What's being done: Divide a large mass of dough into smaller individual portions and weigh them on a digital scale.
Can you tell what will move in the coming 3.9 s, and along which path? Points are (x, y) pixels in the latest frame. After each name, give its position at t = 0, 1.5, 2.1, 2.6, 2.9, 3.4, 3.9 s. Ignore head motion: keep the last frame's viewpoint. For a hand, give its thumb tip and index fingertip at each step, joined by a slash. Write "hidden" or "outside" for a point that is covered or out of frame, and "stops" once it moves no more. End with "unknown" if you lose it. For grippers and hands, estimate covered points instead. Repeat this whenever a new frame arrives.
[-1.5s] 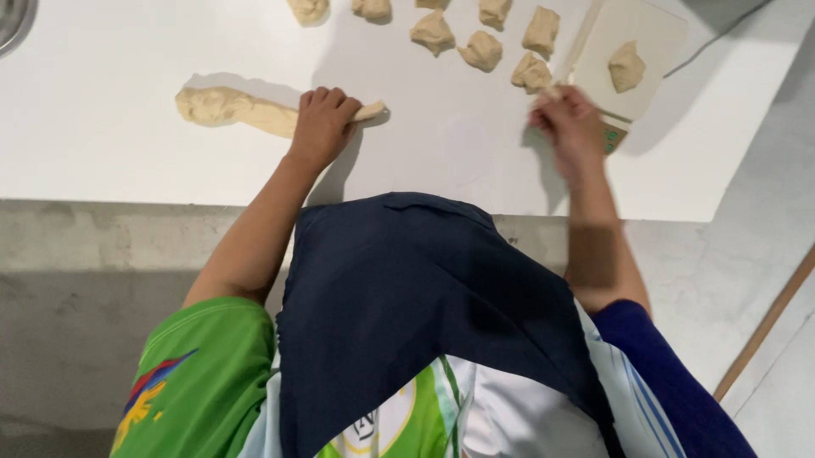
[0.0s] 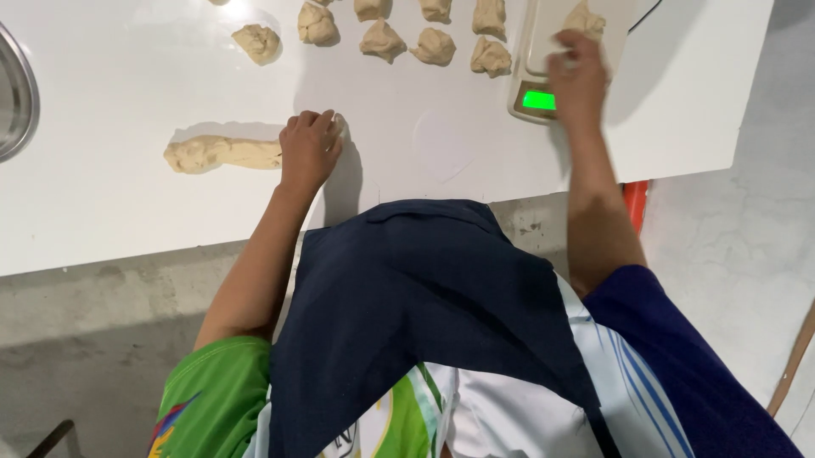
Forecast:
dough portion: (583, 23) (583, 23) (583, 23) (583, 23) (573, 34) (315, 112) hidden
left hand: (337, 138)/(332, 113) (389, 132)/(405, 103) (368, 148)/(375, 125) (352, 149)/(359, 129) (356, 150)/(359, 131) (321, 91)/(308, 74) unknown
right hand: (556, 55)/(559, 37) (409, 119)/(408, 116) (606, 40)/(599, 21) (614, 54)/(616, 31) (572, 48)/(582, 30) (362, 139)/(356, 105) (368, 150)/(361, 110)

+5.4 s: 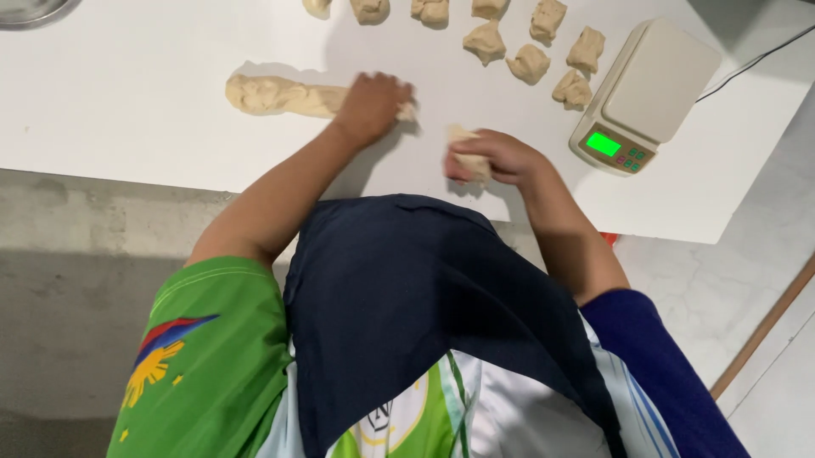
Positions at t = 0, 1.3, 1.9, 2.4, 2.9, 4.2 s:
long dough log: (316, 99) (395, 148) (388, 145) (385, 147) (381, 146) (355, 142)
dough portion: (469, 155) (662, 116) (662, 116) (640, 112) (452, 75) (422, 89)
left hand: (396, 110)/(398, 99) (422, 169)/(434, 141) (391, 163)/(402, 128) (430, 183)/(430, 162) (426, 190)/(425, 170) (418, 176)/(438, 130)
right hand: (463, 141)/(461, 165) (429, 174)/(431, 127) (454, 172)/(453, 155) (620, 129)/(652, 93) (454, 93)/(462, 37) (606, 128)/(627, 107)

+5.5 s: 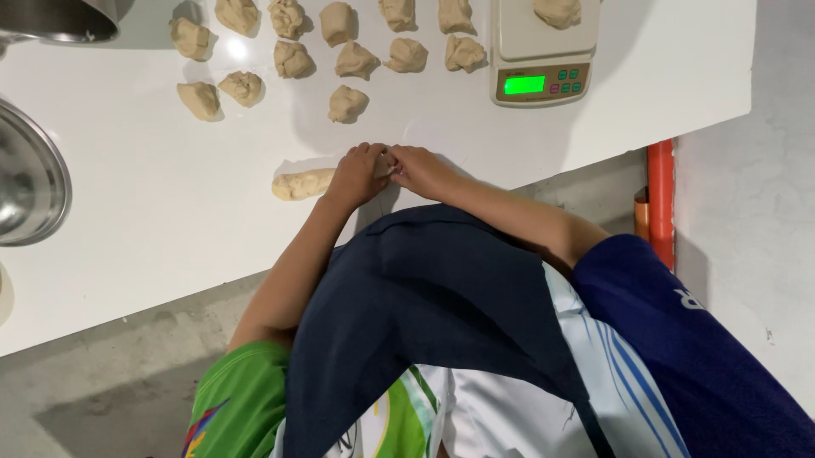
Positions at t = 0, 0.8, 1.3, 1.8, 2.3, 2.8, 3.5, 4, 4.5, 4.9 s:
right hand: (392, 180)/(394, 164) (518, 54)/(514, 46) (575, 10)/(572, 10) (401, 168)/(391, 149) (389, 167)/(395, 167) (387, 172)/(392, 172) (578, 6)/outside (569, 48)/(566, 39) (388, 170)/(383, 150) (379, 180)/(382, 175)

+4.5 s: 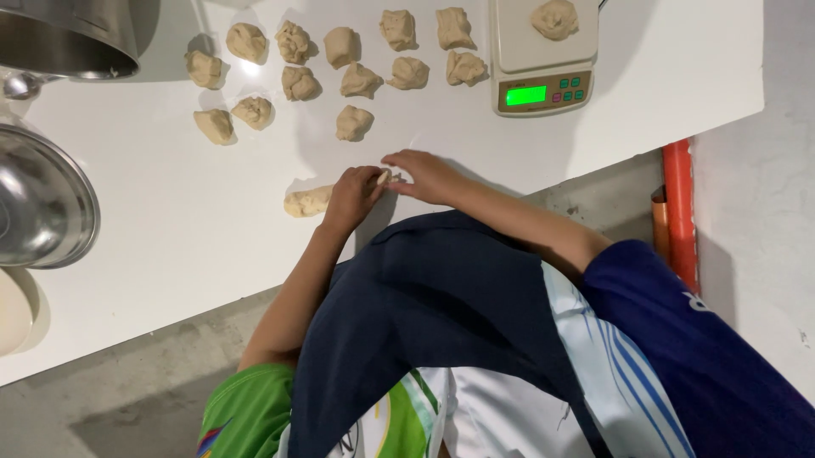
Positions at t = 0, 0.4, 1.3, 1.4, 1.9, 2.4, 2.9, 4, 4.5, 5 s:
left hand: (383, 186)/(380, 174) (382, 196)/(380, 178) (388, 190)/(379, 180) (389, 190)/(379, 179) (383, 187)/(383, 169) (376, 184)/(376, 177) (405, 175)/(402, 172) (387, 202)/(391, 185) (382, 196)/(388, 185) (390, 177)/(388, 175)
right hand: (392, 185)/(387, 165) (384, 194)/(387, 189) (562, 31)/(570, 28) (571, 42)/(570, 34) (595, 64)/(590, 57) (541, 73)/(535, 67) (411, 189)/(388, 166) (556, 30)/(552, 30) (594, 55)/(595, 27) (415, 170)/(395, 154)

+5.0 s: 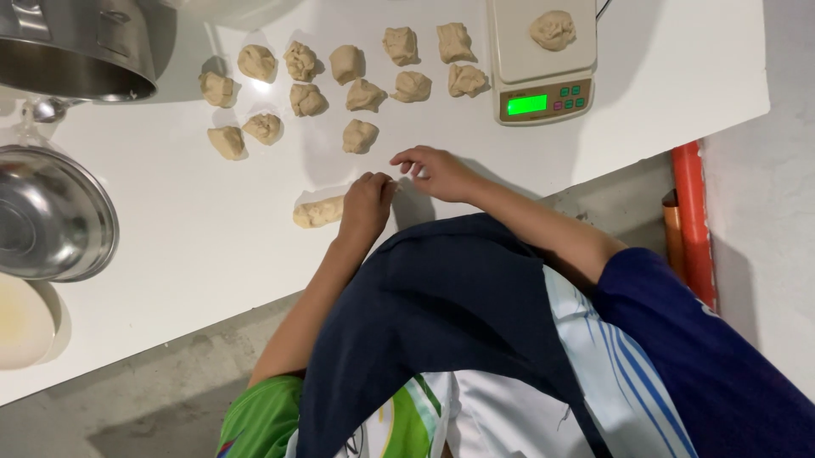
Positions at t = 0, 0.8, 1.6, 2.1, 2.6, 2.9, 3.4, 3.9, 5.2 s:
long dough log: (340, 207) (341, 206) (343, 201) (346, 200) (346, 201) (348, 199) (344, 199) (337, 209) (322, 219)
dough portion: (553, 31) (553, 31) (553, 31) (553, 31) (553, 31) (513, 49) (309, 139) (302, 154) (302, 154)
left hand: (391, 185)/(389, 184) (399, 171)/(408, 140) (385, 201)/(383, 179) (381, 200)/(379, 176) (379, 195)/(379, 174) (388, 172)/(391, 161) (324, 132)/(303, 115) (377, 212)/(368, 177) (368, 206)/(371, 180)
right hand: (415, 177)/(396, 163) (406, 165)/(394, 148) (565, 19)/(570, 24) (624, 25)/(610, 27) (562, 34)/(588, 0) (508, 61)/(511, 37) (404, 159)/(391, 130) (388, 204)/(381, 187) (531, 68)/(552, 38)

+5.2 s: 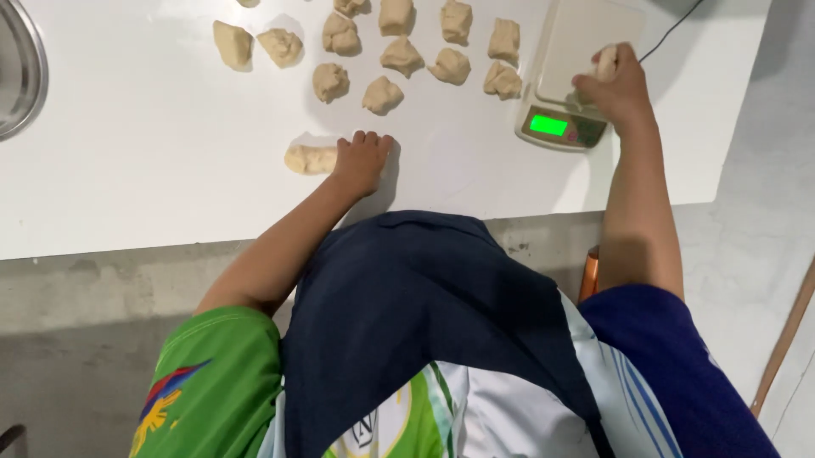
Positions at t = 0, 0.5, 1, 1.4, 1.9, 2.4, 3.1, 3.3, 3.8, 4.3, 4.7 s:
long dough log: (331, 159) (341, 161) (346, 164) (347, 159) (359, 157) (359, 157) (359, 157) (359, 157) (358, 156) (371, 150) (360, 154)
dough portion: (607, 64) (610, 53) (610, 53) (605, 52) (512, 103) (465, 134) (611, 91) (615, 59) (614, 56) (614, 56) (594, 50)
left hand: (375, 163)/(386, 137) (365, 175)/(371, 145) (382, 175)/(382, 153) (386, 168)/(389, 131) (485, 130)/(481, 92) (457, 133)/(446, 133) (355, 107)/(358, 119) (374, 156)/(376, 147) (375, 162)/(383, 145) (377, 162)/(388, 134) (383, 161)/(387, 139)
right hand: (577, 76)/(602, 56) (557, 104)/(568, 82) (455, 167)/(449, 159) (572, 74)/(601, 44) (504, 117)/(513, 87) (440, 161)/(452, 148) (610, 68)/(579, 94) (616, 48)/(623, 23) (558, 105)/(562, 87) (490, 128)/(487, 118) (581, 63)/(612, 25)

